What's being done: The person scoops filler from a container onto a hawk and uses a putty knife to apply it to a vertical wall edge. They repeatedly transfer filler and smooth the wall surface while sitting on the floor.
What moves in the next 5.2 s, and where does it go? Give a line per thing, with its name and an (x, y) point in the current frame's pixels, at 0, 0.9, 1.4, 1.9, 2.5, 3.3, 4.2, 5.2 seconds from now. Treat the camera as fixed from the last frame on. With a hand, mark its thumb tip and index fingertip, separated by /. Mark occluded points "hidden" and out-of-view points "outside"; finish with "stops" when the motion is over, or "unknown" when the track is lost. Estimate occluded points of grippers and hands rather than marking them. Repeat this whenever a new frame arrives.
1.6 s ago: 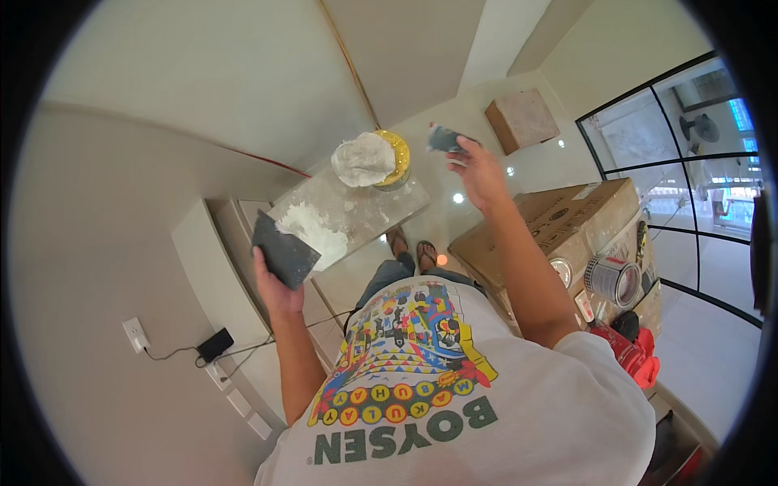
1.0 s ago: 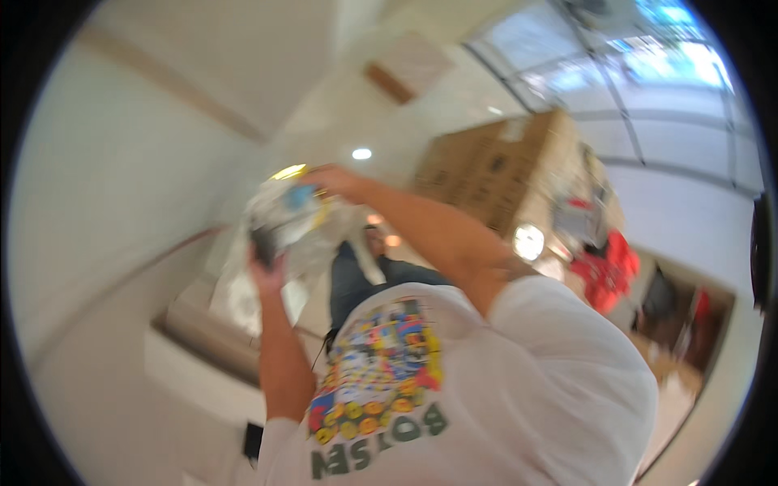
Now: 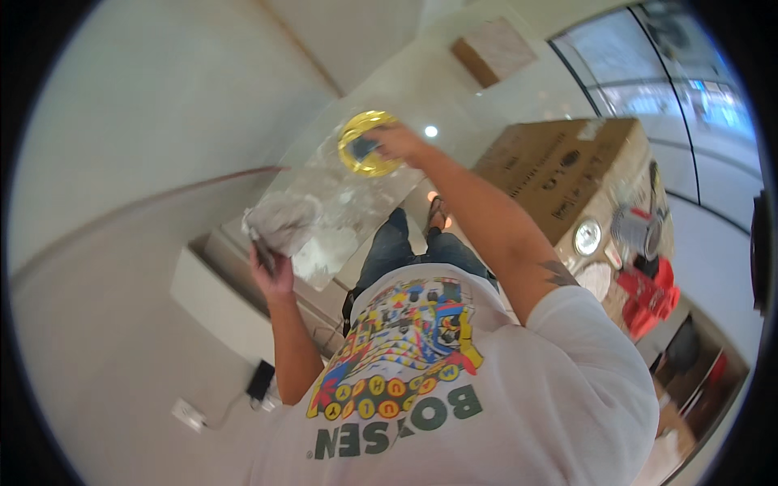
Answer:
dark square metal scraper plate: (264, 253) (357, 338) (336, 345) (320, 344) (274, 271) (586, 293) (461, 230) (520, 34)
small blue-steel putty knife: (365, 147) (380, 118) (369, 118) (388, 115) (474, 299) (637, 363) (642, 356) (660, 235)
yellow Boysen can with gold lid: (371, 143) (379, 131) (379, 131) (382, 129) (464, 280) (625, 350) (626, 328) (626, 331)
round white rag: (282, 222) (362, 317) (344, 323) (327, 324) (305, 267) (595, 304) (604, 292) (604, 292)
left hand: (252, 247)/(256, 235) (342, 341)/(347, 330) (322, 345)/(328, 336) (304, 345)/(310, 335) (261, 268)/(270, 253) (598, 280)/(600, 282) (460, 207)/(476, 197) (523, 13)/(533, 29)
right hand: (366, 143)/(362, 135) (384, 108)/(385, 110) (373, 109)/(375, 108) (390, 107)/(382, 108) (493, 295)/(481, 292) (646, 370)/(644, 359) (649, 367)/(650, 356) (668, 256)/(663, 237)

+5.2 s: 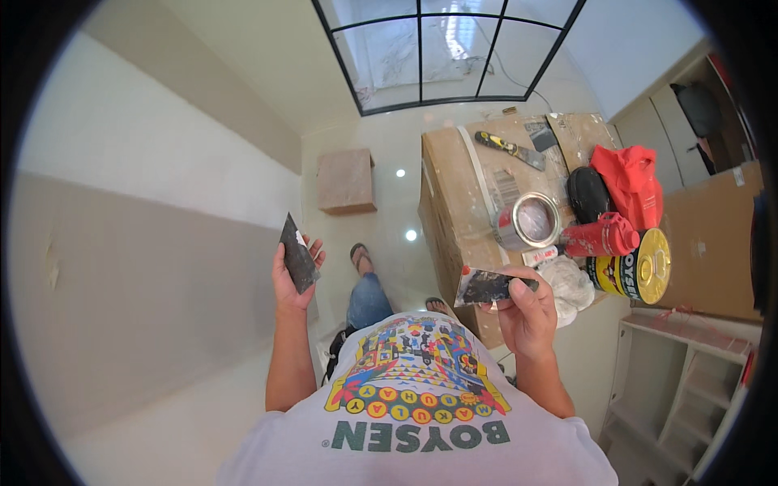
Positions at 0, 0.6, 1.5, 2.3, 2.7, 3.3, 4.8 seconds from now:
dark square metal scraper plate: (298, 255) (241, 176) (281, 43) (398, 16) (439, 18) (441, 44) (421, 219)
small blue-steel putty knife: (489, 287) (356, 143) (423, 22) (469, 41) (448, 64) (285, 131) (258, 272)
left hand: (280, 244)/(298, 235) (231, 162)/(246, 157) (278, 32)/(290, 32) (408, 3)/(416, 14) (452, 12)/(455, 21) (461, 44)/(455, 54) (450, 225)/(433, 238)
right hand: (520, 285)/(499, 275) (369, 136)/(364, 139) (431, 20)/(425, 24) (475, 42)/(470, 44) (448, 63)/(452, 73) (275, 128)/(284, 139) (251, 268)/(258, 278)

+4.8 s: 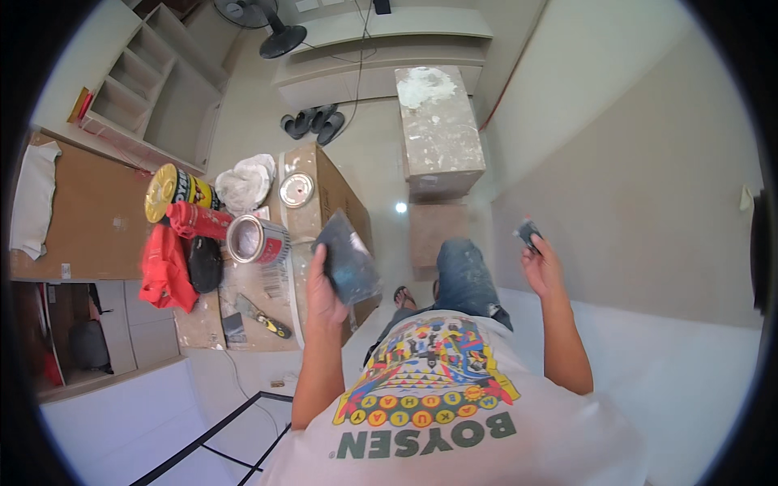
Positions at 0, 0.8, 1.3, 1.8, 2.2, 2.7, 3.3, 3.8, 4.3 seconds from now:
dark square metal scraper plate: (348, 259) (425, 51) (422, 7) outside outside hidden hidden hidden hidden
small blue-steel putty knife: (529, 233) (550, 87) (517, 38) outside hidden hidden hidden hidden hidden
left hand: (320, 248)/(339, 240) (403, 35)/(421, 41) outside/(422, 2) outside unknown
right hand: (536, 237)/(530, 228) (560, 85)/(553, 86) (524, 37)/(518, 38) outside unknown

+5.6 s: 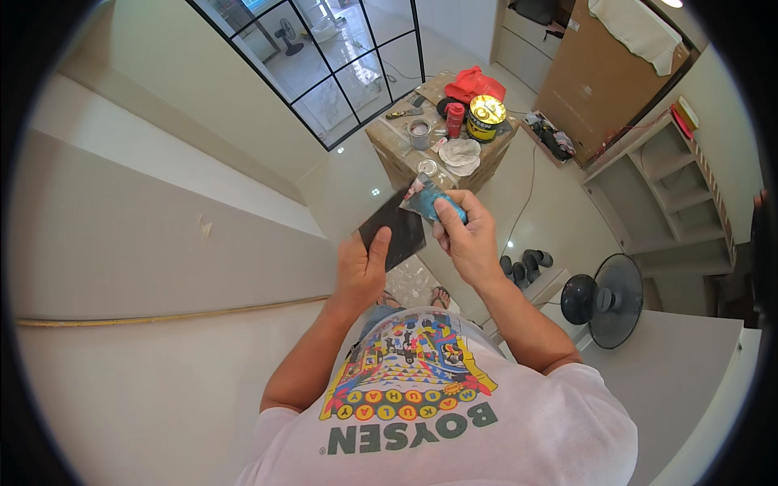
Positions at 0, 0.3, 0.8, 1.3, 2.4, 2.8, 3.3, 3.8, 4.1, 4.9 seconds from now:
dark square metal scraper plate: (393, 230) (370, 243) (328, 245) (265, 254) (289, 242) (275, 252) (270, 258) (231, 308) (221, 322) (216, 329)
small blue-steel putty knife: (432, 202) (402, 228) (382, 235) (323, 240) (304, 213) (391, 208) (367, 189) (231, 241) (204, 289) (207, 319)
left hand: (387, 231)/(390, 220) (348, 233)/(365, 227) (302, 240)/(320, 222) (246, 261)/(257, 235) (271, 240)/(286, 228) (255, 250)/(266, 234) (252, 269)/(259, 252) (228, 324)/(231, 309) (222, 342)/(224, 328) (224, 341)/(226, 325)
right hand: (440, 203)/(433, 204) (413, 242)/(396, 231) (407, 242)/(395, 228) (326, 243)/(330, 249) (330, 222)/(293, 215) (395, 214)/(391, 206) (365, 189)/(367, 184) (246, 247)/(229, 237) (226, 295)/(202, 287) (227, 316)/(206, 313)

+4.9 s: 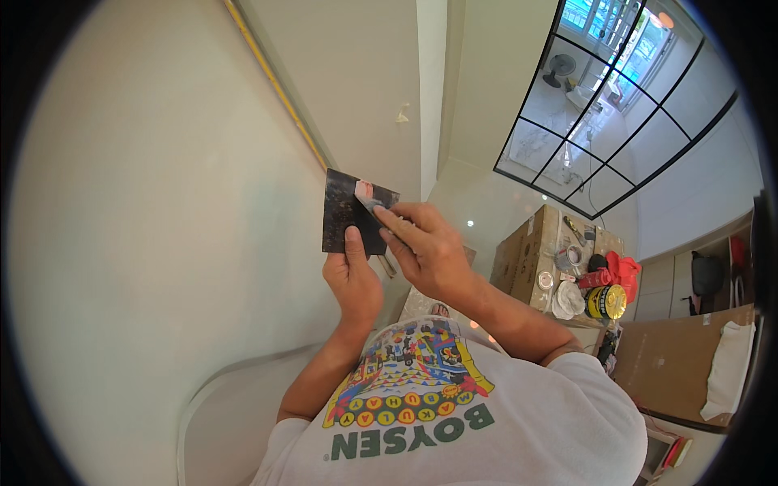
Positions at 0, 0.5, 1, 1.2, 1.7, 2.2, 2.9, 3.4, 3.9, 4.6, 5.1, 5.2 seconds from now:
dark square metal scraper plate: (356, 214) (364, 212) (374, 209) (386, 216) (411, 213) (421, 213) (393, 198) (418, 232) (437, 239) (446, 171) (406, 138) (393, 133)
small blue-steel putty knife: (376, 208) (395, 198) (392, 206) (426, 180) (435, 199) (493, 178) (447, 225) (456, 229) (474, 234) (562, 261) (535, 216) (532, 202)
left hand: (352, 232)/(366, 221) (356, 227)/(372, 217) (369, 224)/(379, 215) (358, 216)/(372, 206) (392, 205)/(404, 199) (405, 201)/(421, 196) (377, 202)/(388, 186) (406, 233)/(419, 221) (423, 217)/(446, 215) (421, 162)/(446, 165) (382, 142)/(405, 132) (369, 140)/(393, 125)
right hand: (393, 230)/(385, 205) (408, 219)/(403, 194) (405, 229)/(397, 205) (446, 199)/(437, 180) (465, 222)/(445, 205) (504, 192)/(494, 177) (452, 233)/(453, 247) (460, 235)/(458, 252) (483, 267)/(468, 238) (562, 272)/(563, 265) (535, 232)/(538, 217) (531, 216)/(534, 201)

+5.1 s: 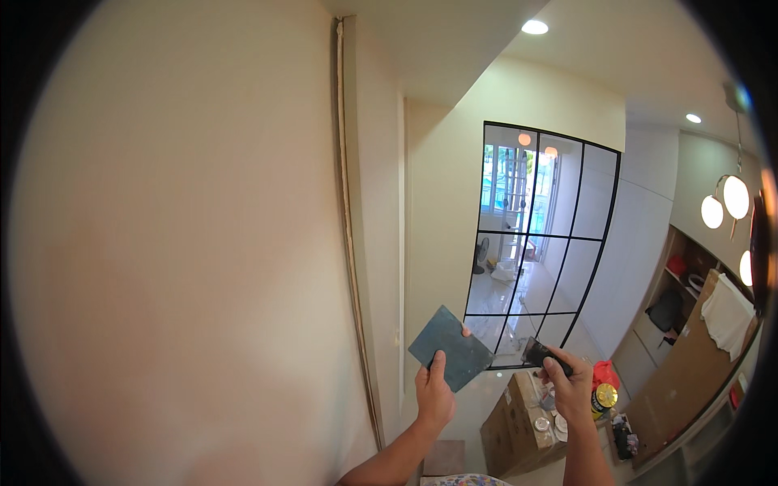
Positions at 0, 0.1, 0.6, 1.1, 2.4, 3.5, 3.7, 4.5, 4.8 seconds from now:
dark square metal scraper plate: (450, 347) (444, 346) (417, 338) (418, 342) (446, 355) (450, 361) (450, 358) (436, 360) (428, 352)
small blue-steel putty knife: (543, 355) (540, 349) (457, 329) (433, 335) (461, 338) (495, 324) (472, 350) (490, 342) (511, 246)
left hand: (436, 354)/(446, 344) (431, 353)/(440, 341) (411, 351)/(413, 329) (418, 356)/(422, 336) (427, 350)/(439, 343) (435, 351)/(446, 348) (434, 350)/(448, 346) (427, 351)/(436, 348) (418, 346)/(431, 338)
right hand: (548, 361)/(545, 355) (544, 355)/(540, 348) (468, 348)/(466, 328) (441, 355)/(440, 333) (479, 357)/(466, 343) (501, 333)/(497, 321) (493, 364)/(476, 352) (518, 355)/(497, 344) (515, 255)/(505, 245)

